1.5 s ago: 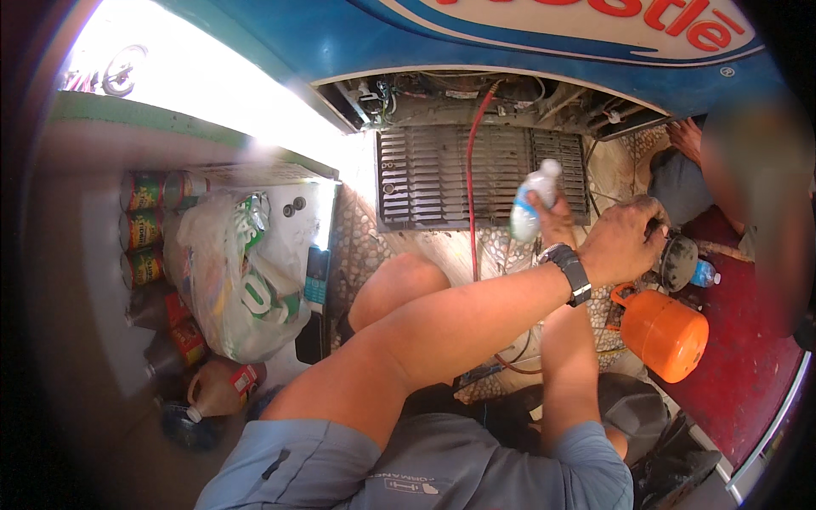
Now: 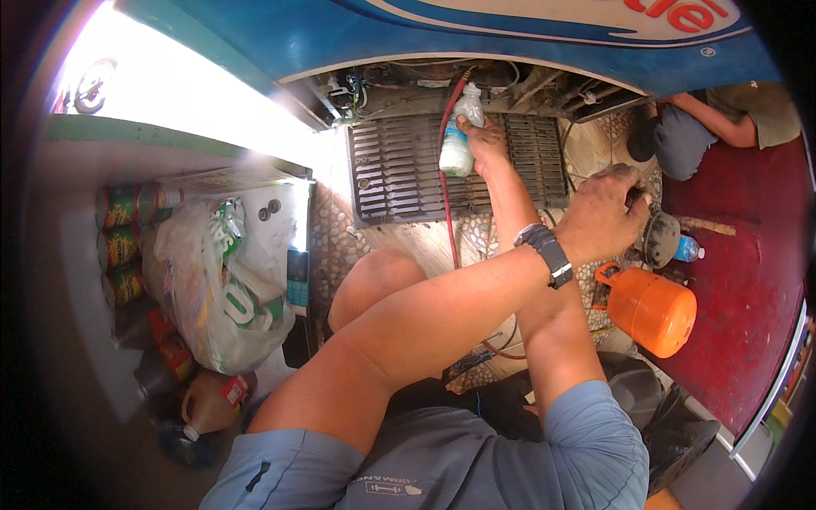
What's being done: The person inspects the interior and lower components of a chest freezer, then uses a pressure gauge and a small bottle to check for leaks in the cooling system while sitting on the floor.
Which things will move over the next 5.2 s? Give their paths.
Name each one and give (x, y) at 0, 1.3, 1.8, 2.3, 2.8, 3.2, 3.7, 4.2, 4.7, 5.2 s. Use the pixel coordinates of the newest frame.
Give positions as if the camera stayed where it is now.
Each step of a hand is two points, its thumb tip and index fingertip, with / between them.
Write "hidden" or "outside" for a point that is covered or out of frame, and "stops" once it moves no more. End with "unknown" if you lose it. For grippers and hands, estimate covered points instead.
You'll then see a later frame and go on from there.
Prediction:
small plastic bottle of white soapy liquid with blue label: (460, 133) (468, 138) (523, 161) (590, 166) (583, 196) (534, 213) (535, 200) (511, 179) (545, 173) (478, 139)
left hand: (642, 198)/(637, 191) (639, 191)/(636, 183) (619, 160)/(601, 133) (622, 192)/(589, 155) (617, 215)/(572, 192) (635, 283)/(626, 265) (656, 293)/(650, 274) (660, 265)/(650, 252) (665, 256)/(656, 238) (663, 242)/(651, 230)
right hand: (456, 115)/(458, 113) (460, 117)/(464, 121) (535, 146)/(531, 138) (561, 186)/(589, 162) (549, 226)/(565, 199) (522, 219)/(529, 211) (507, 219)/(519, 208) (491, 197)/(498, 182) (517, 177)/(525, 167) (467, 131)/(487, 122)

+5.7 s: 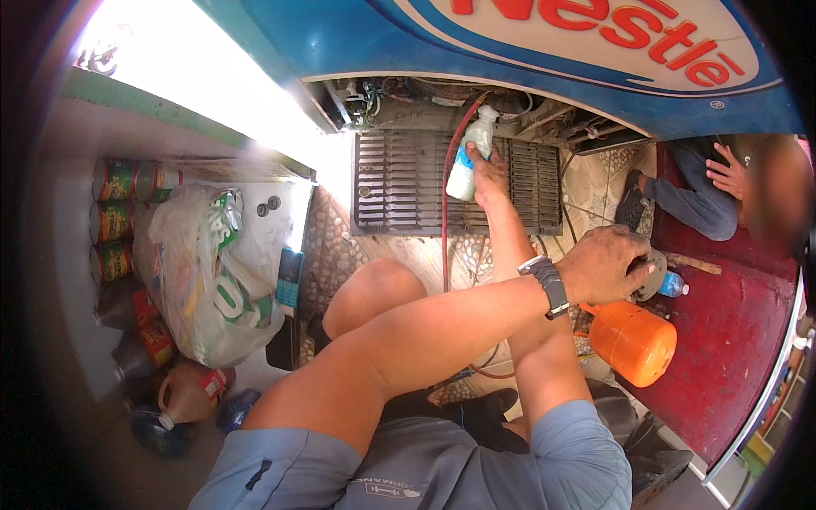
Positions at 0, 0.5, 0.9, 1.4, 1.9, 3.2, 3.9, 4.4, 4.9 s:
small plastic bottle of white soapy liquid with blue label: (471, 154) (478, 155) (510, 146) (483, 166) (488, 137) (485, 152) (488, 146) (488, 155) (476, 155)
left hand: (651, 270)/(640, 257) (646, 266)/(634, 255) (659, 273)/(649, 261) (648, 247)/(637, 240) (650, 258)/(638, 249) (641, 249)/(630, 242) stops
right hand: (467, 141)/(472, 138) (471, 145)/(487, 139) (494, 127)/(509, 132) (476, 147)/(484, 152) (481, 126)/(507, 118) (477, 145)/(494, 136) (483, 127)/(485, 129) (482, 144)/(496, 139) (474, 143)/(482, 144)

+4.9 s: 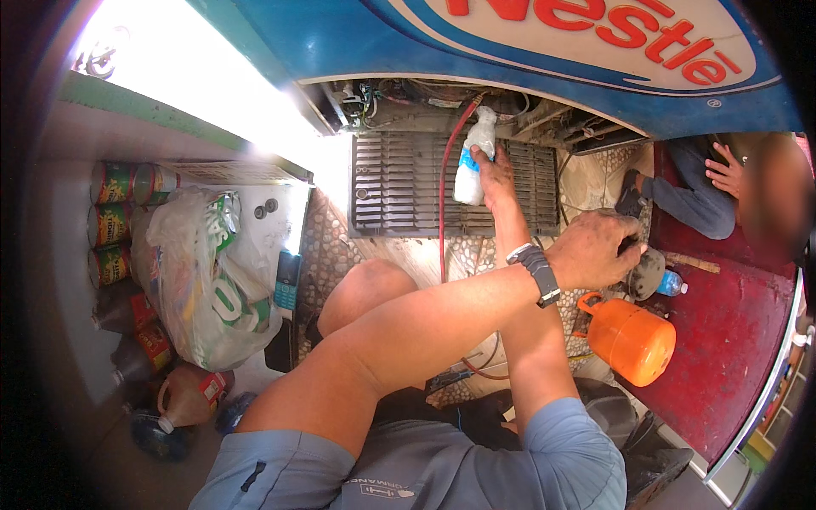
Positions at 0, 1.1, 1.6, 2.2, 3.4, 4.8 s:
small plastic bottle of white soapy liquid with blue label: (474, 157) (413, 163) (390, 147) (381, 148) (400, 136) (410, 128)
left hand: (641, 249)/(630, 244) (640, 244)/(629, 238) (635, 239)/(627, 232) (634, 233)/(623, 228) (623, 215)/(611, 211) (625, 198)/(613, 193)
right hand: (473, 144)/(481, 145) (407, 158)/(426, 148) (389, 138)/(391, 134) (381, 138)/(395, 136) (397, 138)/(416, 128) (406, 125)/(420, 121)

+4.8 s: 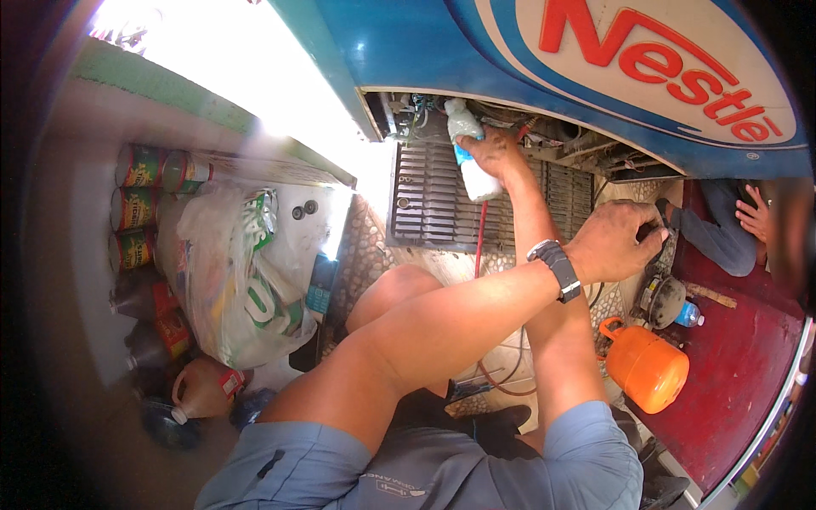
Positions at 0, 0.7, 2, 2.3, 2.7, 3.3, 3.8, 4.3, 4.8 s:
small plastic bottle of white soapy liquid with blue label: (472, 152) (456, 159) (622, 318) (613, 325) (619, 330) stops
left hand: (663, 237)/(651, 230) (660, 239)/(648, 232) (583, 390)/(590, 372) (581, 391)/(593, 370) (593, 395)/(602, 378) (585, 391)/(597, 375) (579, 383)/(586, 367) (584, 374)/(590, 359) (602, 295)/(596, 275)
right hand: (454, 140)/(465, 136) (443, 156)/(464, 148) (606, 297)/(623, 304) (595, 305)/(612, 312) (575, 325)/(593, 320) (553, 413)/(567, 393) (569, 413)/(581, 390) stops

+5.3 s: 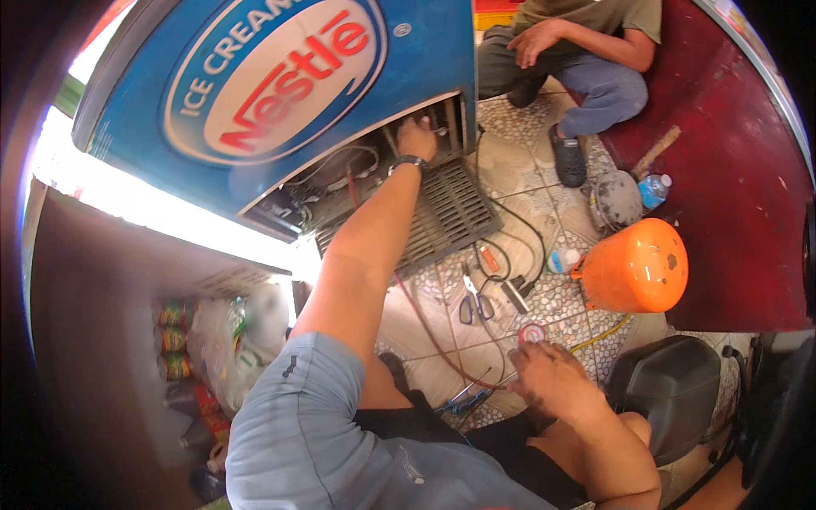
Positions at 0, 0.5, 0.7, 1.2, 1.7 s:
left hand: (423, 114)/(413, 125) (429, 103)/(422, 110) (432, 99)/(420, 105) (430, 94)/(421, 103) (413, 99)/(400, 93)
right hand: (515, 386)/(518, 357) (526, 394)/(523, 376) (522, 408)/(522, 390) (519, 426)/(524, 412) (557, 363)/(565, 339)

